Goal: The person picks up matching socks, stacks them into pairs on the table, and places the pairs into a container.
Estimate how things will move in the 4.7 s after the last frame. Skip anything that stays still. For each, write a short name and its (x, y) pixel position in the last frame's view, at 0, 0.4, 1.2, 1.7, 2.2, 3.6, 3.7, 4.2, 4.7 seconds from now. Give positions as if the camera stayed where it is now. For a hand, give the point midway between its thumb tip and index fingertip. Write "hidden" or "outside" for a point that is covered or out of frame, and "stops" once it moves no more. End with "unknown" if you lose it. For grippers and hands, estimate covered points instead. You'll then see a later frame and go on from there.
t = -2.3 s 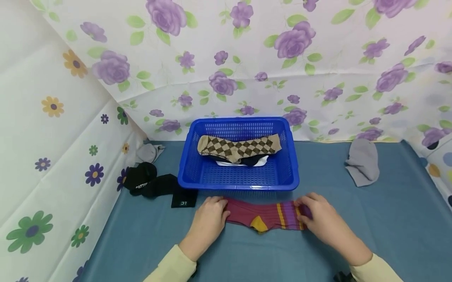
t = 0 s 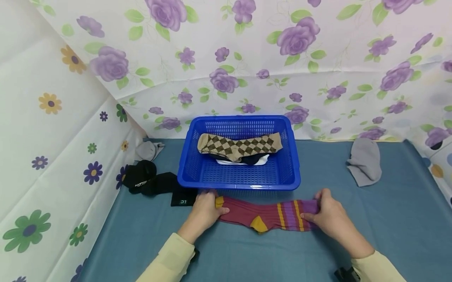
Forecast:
pair of maroon striped socks: (263, 215) (263, 216) (268, 212) (262, 185) (248, 152) (241, 142) stops
left hand: (222, 201) (222, 204) (224, 204) (214, 178) (206, 147) (205, 134) (204, 133) (198, 131) (209, 133)
right hand: (303, 206) (300, 212) (316, 209) (307, 181) (287, 149) (268, 134) (268, 134) (270, 130) (262, 137)

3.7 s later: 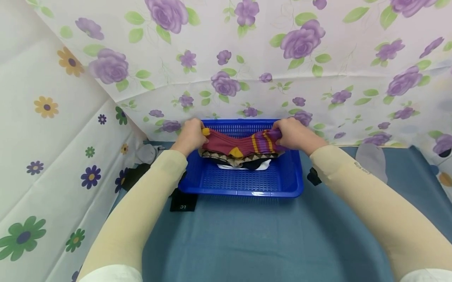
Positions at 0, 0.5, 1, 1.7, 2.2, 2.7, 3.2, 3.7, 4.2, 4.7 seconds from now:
left hand: (204, 137) (198, 134) (210, 136) (211, 151) (211, 153) (215, 140) (222, 134) (245, 183) (252, 213) (246, 214)
right hand: (270, 138) (273, 134) (264, 141) (267, 152) (268, 156) (261, 144) (268, 137) (287, 167) (309, 181) (332, 179)

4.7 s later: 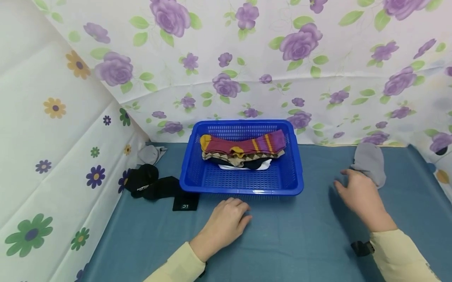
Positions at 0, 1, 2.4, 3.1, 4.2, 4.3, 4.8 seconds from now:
gray ankle sock: (369, 162) (368, 162) (288, 225) (282, 213) (281, 220) stops
left hand: (248, 212) (246, 213) (283, 210) (277, 202) (281, 216) (278, 216) (252, 219)
right hand: (331, 177) (349, 185) (277, 216) (291, 211) (282, 210) (287, 207) (308, 201)

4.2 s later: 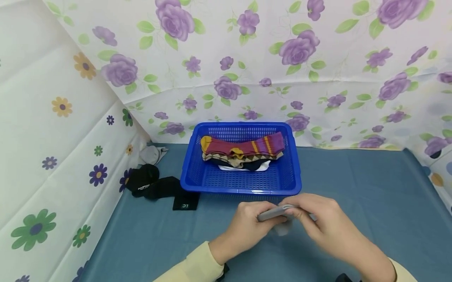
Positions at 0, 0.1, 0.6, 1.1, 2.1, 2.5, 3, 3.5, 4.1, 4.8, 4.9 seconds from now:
gray ankle sock: (152, 154) (152, 154) (152, 154) (152, 154) (152, 154) (152, 154) (152, 154) (152, 154) (152, 154) (164, 150) (164, 149)
left hand: (280, 215) (277, 215) (251, 218) (238, 212) (236, 205) (245, 215) (243, 216) (236, 196) (179, 150) (162, 149) (163, 149)
right hand: (280, 208) (285, 206) (305, 201) (301, 209) (296, 207) (291, 217) (291, 217) (301, 201) (306, 196) (301, 201) (301, 203)

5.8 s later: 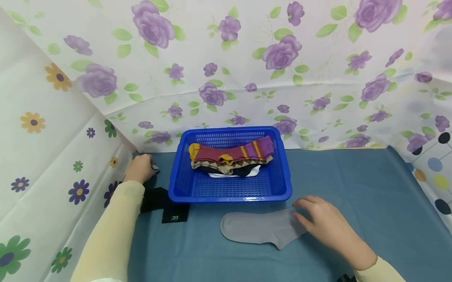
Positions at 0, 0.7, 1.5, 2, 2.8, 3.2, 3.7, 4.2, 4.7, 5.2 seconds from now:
gray ankle sock: (154, 167) (161, 145) (243, 196) (252, 193) (255, 197) (262, 198) (263, 195) (278, 210) (272, 211) (277, 214)
left hand: (153, 168) (164, 150) (238, 192) (253, 189) (257, 191) (246, 189) (249, 205) (249, 203) (270, 195) (271, 211)
right hand: (289, 209) (288, 202) (266, 215) (256, 211) (265, 199) (283, 190) (291, 184) (290, 186) (278, 202) (289, 198)

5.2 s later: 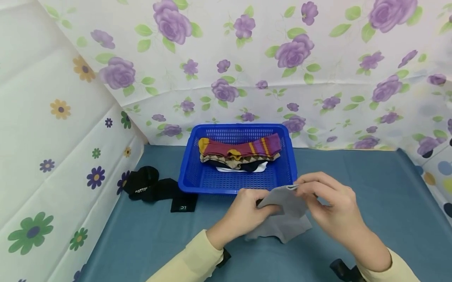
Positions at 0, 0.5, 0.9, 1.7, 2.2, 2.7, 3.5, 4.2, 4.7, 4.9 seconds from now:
gray ankle sock: (285, 204) (276, 200) (275, 196) (272, 197) (273, 213) (272, 217) (270, 217) (270, 217) (267, 218) (267, 218)
left hand: (277, 205) (248, 200) (239, 198) (227, 191) (239, 204) (238, 208) (238, 210) (234, 206) (246, 215) (244, 215)
right hand: (296, 191) (296, 195) (302, 192) (299, 194) (298, 206) (294, 209) (291, 211) (295, 207) (279, 215) (279, 217)

